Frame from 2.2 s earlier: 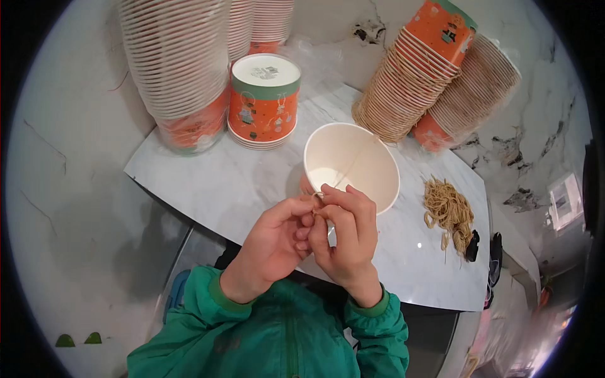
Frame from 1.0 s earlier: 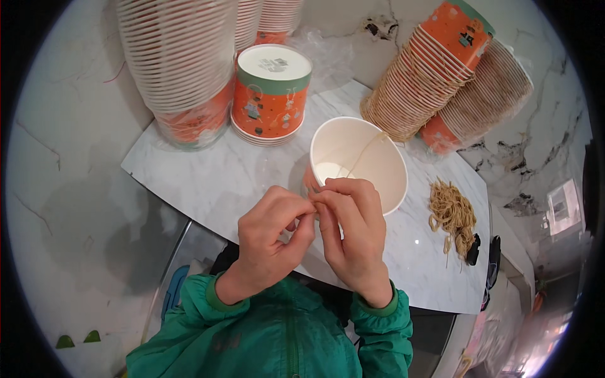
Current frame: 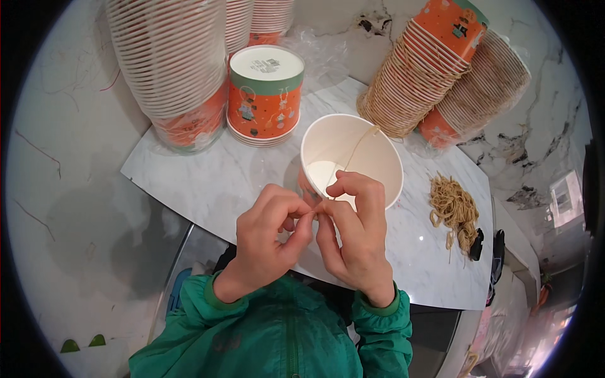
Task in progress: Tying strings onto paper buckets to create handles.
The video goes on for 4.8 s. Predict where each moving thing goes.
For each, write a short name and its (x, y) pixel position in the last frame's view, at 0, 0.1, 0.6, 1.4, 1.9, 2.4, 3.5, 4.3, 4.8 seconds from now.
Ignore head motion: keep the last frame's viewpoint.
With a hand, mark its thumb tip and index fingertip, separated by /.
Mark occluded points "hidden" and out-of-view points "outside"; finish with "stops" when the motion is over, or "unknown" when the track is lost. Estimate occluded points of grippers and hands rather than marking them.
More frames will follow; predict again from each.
orange paper bucket with green band: (350, 160) (349, 162) (351, 164) (358, 171) (361, 172) (359, 173) stops
piece of tan twine: (346, 166) (346, 170) (350, 173) (353, 195) stops
left hand: (307, 216)/(305, 209) (307, 217)/(305, 213) (309, 219)/(314, 214) (325, 225)/(328, 227) (334, 232)/(336, 231) (326, 229)/(330, 227) (334, 239)/(330, 234) (332, 233)/(332, 232) (330, 238)/(331, 235)
right hand: (325, 217)/(323, 206) (325, 221)/(325, 210) (330, 223)/(329, 213) (343, 233)/(350, 223) (347, 234)/(353, 230) (355, 238)/(362, 234) (350, 243)/(352, 233) (354, 249)/(358, 240) (364, 246)/(358, 223)

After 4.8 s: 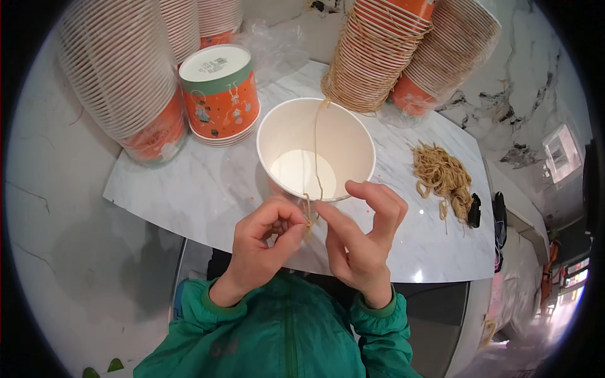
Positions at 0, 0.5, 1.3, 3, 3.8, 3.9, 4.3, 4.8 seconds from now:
orange paper bucket with green band: (316, 151) (318, 153) (320, 155) (336, 141) (336, 141) (335, 141) (335, 141) (345, 140)
piece of tan twine: (318, 178) (341, 185) (360, 200) (404, 178) (399, 176) (398, 173) (400, 175) (404, 168)
left hand: (300, 226)/(301, 224) (312, 230)/(313, 227) (321, 232)/(325, 229) (320, 197)/(333, 187) (314, 191)/(325, 180) (312, 186)/(320, 178) (305, 180)/(316, 174) (311, 193)/(329, 177)
right hand: (341, 230)/(324, 207) (328, 229)/(327, 216) (330, 237)/(336, 220) (340, 213)/(354, 199) (350, 202)/(353, 193) (351, 201)/(353, 194) (347, 204)/(350, 196) (352, 215)/(360, 188)

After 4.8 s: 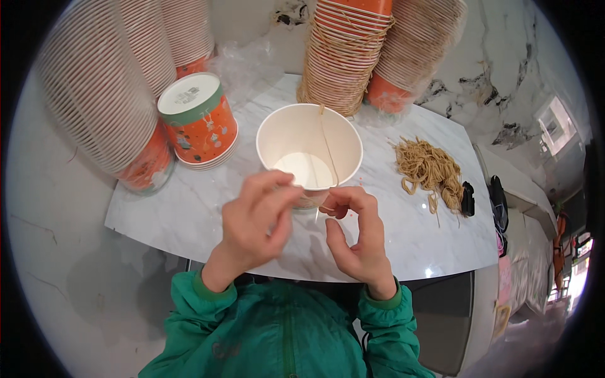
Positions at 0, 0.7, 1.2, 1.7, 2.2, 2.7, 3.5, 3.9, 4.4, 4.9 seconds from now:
orange paper bucket with green band: (309, 151) (327, 169) (328, 171) (305, 121) outside outside outside stops
piece of tan twine: (337, 176) (352, 212) (335, 207) outside outside outside hidden hidden hidden hidden
orange paper bucket with green band: (199, 118) (199, 118) (199, 118) (199, 118) (199, 118) (199, 118) (199, 118) (199, 118) (244, 98) (278, 117)
short stack of orange paper buckets: (207, 165) (207, 165) (207, 165) (207, 165) (207, 165) (207, 165) (207, 165) (207, 165) (215, 138) (233, 154)
left hand: (285, 206)/(296, 189) (289, 208)/(300, 194) (264, 188)/(274, 169) (225, 195)/(230, 186) (225, 192)/(213, 178) (231, 191)/(219, 176) (235, 187)/(230, 175) (265, 189)/(260, 184) (237, 168)/(220, 156) (239, 162)/(243, 160)
right hand: (327, 222)/(328, 195) (368, 212)/(372, 193) (366, 242)/(355, 233) (360, 174)/(351, 158) outside outside (323, 103)/(319, 115) (222, 123)/(208, 109) (279, 90)/(281, 83) (331, 122)/(335, 116)

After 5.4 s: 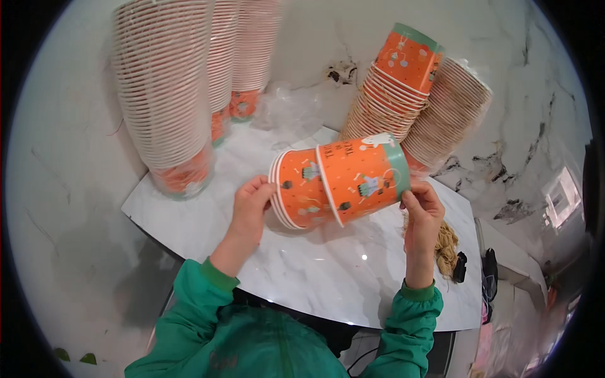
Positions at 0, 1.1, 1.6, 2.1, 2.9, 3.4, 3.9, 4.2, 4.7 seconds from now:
orange paper bucket with green band: (363, 179) (314, 251) (320, 213) (327, 219) stops
short stack of orange paper buckets: (300, 188) (255, 147) stops
piece of tan twine: hidden hidden hidden hidden (344, 275) (372, 288) (366, 282) (388, 273) (388, 282)
left hand: (270, 183)/(274, 186) (305, 199)/(312, 192) (291, 182)/(290, 174) (269, 167)/(270, 168) (330, 315)/(351, 298) (318, 291)/(323, 288) (313, 284)/(317, 280) (323, 299)/(332, 295) (312, 295)/(330, 288)
right hand: (402, 194)/(404, 190) (350, 232)/(341, 231) (413, 240)/(414, 239) (422, 229)/(423, 226) (353, 309)/(354, 299) (414, 285)/(415, 278) (400, 285)/(401, 274) (355, 308)/(359, 287) (332, 301)/(332, 294)

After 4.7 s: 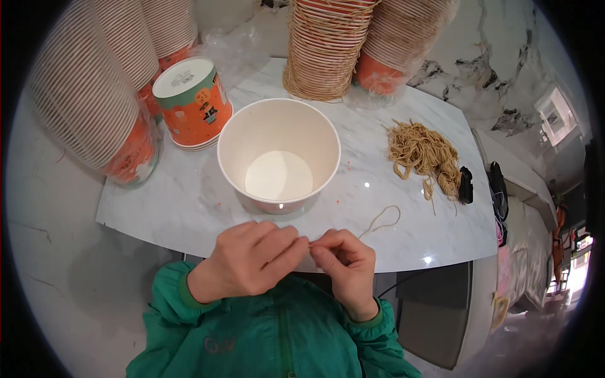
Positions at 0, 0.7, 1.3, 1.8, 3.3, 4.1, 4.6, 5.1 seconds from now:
orange paper bucket with green band: (279, 154) (283, 147) (281, 146) (283, 147) (276, 143) (288, 136) stops
piece of tan twine: (376, 217) (387, 210) (389, 209) (389, 210) (301, 193) (291, 219) (289, 207) (294, 205)
left hand: (284, 250)/(299, 239) (297, 177)/(304, 167) (294, 185)/(301, 174) (309, 186)/(311, 184) (284, 217)/(285, 207) (280, 204)/(280, 207) (278, 208)/(278, 208) (284, 209)/(284, 211)
right hand: (312, 252)/(311, 244) (328, 210)/(327, 208) (320, 204)/(321, 203) (312, 199)/(314, 197) (281, 226)/(282, 222) (298, 229)/(303, 218) (290, 224)/(296, 213) (292, 224)/(295, 216)

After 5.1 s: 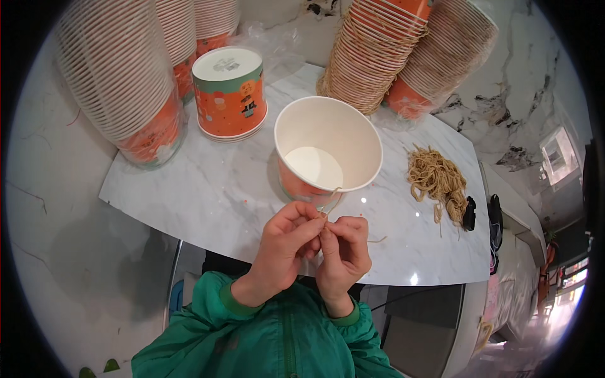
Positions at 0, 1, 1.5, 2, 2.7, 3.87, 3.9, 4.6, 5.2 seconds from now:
piece of tan twine: (327, 214) (311, 199) (305, 214) (312, 213) (321, 219) (327, 220) (326, 220) (323, 220) (315, 214)
left hand: (318, 217)/(316, 218) (292, 211)/(294, 206) (295, 214)/(291, 203) (298, 219)/(285, 186) (301, 222)/(308, 208) (315, 226)/(321, 220) (315, 226)/(320, 221) (316, 212)/(316, 212) (304, 205)/(303, 200)
right hand: (321, 232)/(328, 225) (316, 217)/(308, 200) (309, 225)/(312, 217) (311, 224)/(318, 213) (325, 222)/(323, 218) (326, 228)/(322, 223) (326, 229)/(321, 224) (319, 234)/(317, 229) (312, 228)/(313, 225)

